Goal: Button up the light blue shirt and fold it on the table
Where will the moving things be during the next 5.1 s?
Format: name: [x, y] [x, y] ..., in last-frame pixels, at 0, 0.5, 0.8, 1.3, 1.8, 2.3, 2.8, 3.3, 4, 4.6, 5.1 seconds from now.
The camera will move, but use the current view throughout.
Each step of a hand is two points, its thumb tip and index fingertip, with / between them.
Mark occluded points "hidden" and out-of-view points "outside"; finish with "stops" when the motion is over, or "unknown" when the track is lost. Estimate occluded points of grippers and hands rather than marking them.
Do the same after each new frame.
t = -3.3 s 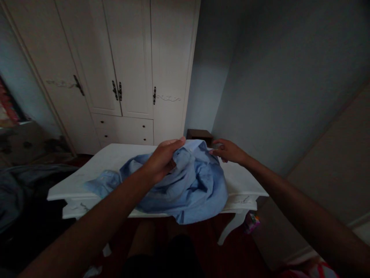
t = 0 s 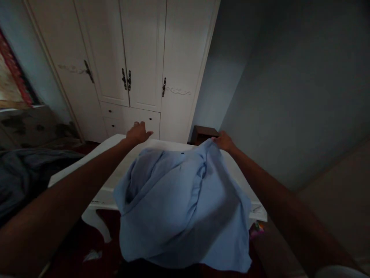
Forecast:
light blue shirt: hidden [181, 200] [180, 200] [178, 189] [173, 192] [172, 194] [175, 192] [176, 190] [173, 187] [173, 189] [168, 188]
left hand: [152, 132]/[144, 124] [120, 168]/[117, 165] [141, 170]/[134, 165] [138, 129]/[136, 129] [151, 139]/[145, 132] [156, 147]/[157, 147] [162, 142]/[161, 138] [161, 145]/[154, 138] [181, 164]/[176, 156] unknown

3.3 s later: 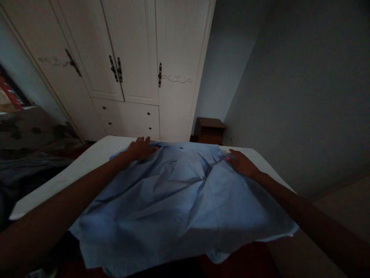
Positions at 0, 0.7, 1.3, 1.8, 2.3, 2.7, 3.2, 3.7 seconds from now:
light blue shirt: [179, 201] [175, 198] [175, 209] [170, 199] stops
left hand: [158, 147]/[150, 139] [183, 171]/[177, 159] unknown
right hand: [228, 158]/[229, 150] [267, 202]/[263, 203] [259, 203]/[248, 188] [237, 247]/[227, 236] unknown

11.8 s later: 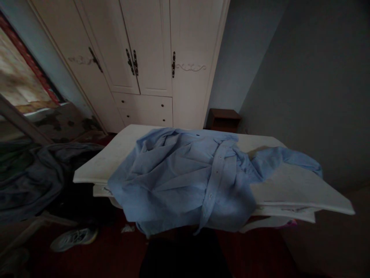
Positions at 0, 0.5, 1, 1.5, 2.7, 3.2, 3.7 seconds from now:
light blue shirt: [190, 178] [190, 178] [190, 178] [190, 174] [192, 171] [193, 173] [201, 172]

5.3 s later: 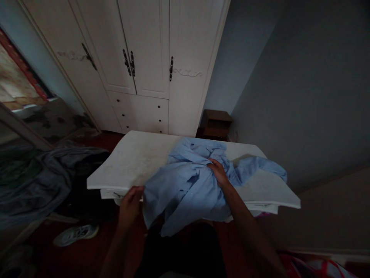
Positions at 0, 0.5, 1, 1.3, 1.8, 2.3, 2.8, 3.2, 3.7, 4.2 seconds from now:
light blue shirt: [194, 178] [192, 178] [188, 175] [187, 174] [186, 174] [185, 171] [187, 175] [187, 177] [188, 173] [187, 171]
left hand: [143, 188]/[145, 193] [111, 128]/[112, 130] unknown
right hand: [208, 165]/[205, 161] [187, 170]/[185, 165] [227, 153]/[226, 151] [220, 148]/[219, 147] [220, 144]/[220, 147] [218, 142]/[217, 142] [195, 141]/[194, 144] [213, 147]/[214, 147] [211, 139]/[210, 140] [223, 143]/[219, 142]

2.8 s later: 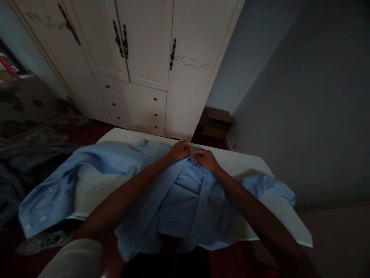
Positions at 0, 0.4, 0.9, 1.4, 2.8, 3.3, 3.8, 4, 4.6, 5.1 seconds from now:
light blue shirt: [179, 195] [180, 194] [181, 188] [180, 186] [183, 184] [182, 189] [181, 191] [180, 195] [176, 203] [177, 203]
left hand: [190, 147]/[191, 146] [167, 145]/[165, 139] [169, 130]/[165, 130] [180, 141]/[177, 136] [204, 184]/[202, 177] [200, 218]/[196, 207] [144, 240]/[131, 229] [141, 239]/[136, 229] [125, 246]/[127, 233] [130, 227]/[137, 215]
right hand: [194, 152]/[192, 154] [214, 158]/[215, 158] [213, 147]/[211, 148] [227, 153]/[221, 151] [228, 169]/[228, 165] [229, 164]/[226, 163] [226, 171]/[222, 165] [209, 193]/[204, 189] [150, 243]/[153, 235] [152, 242]/[150, 245]

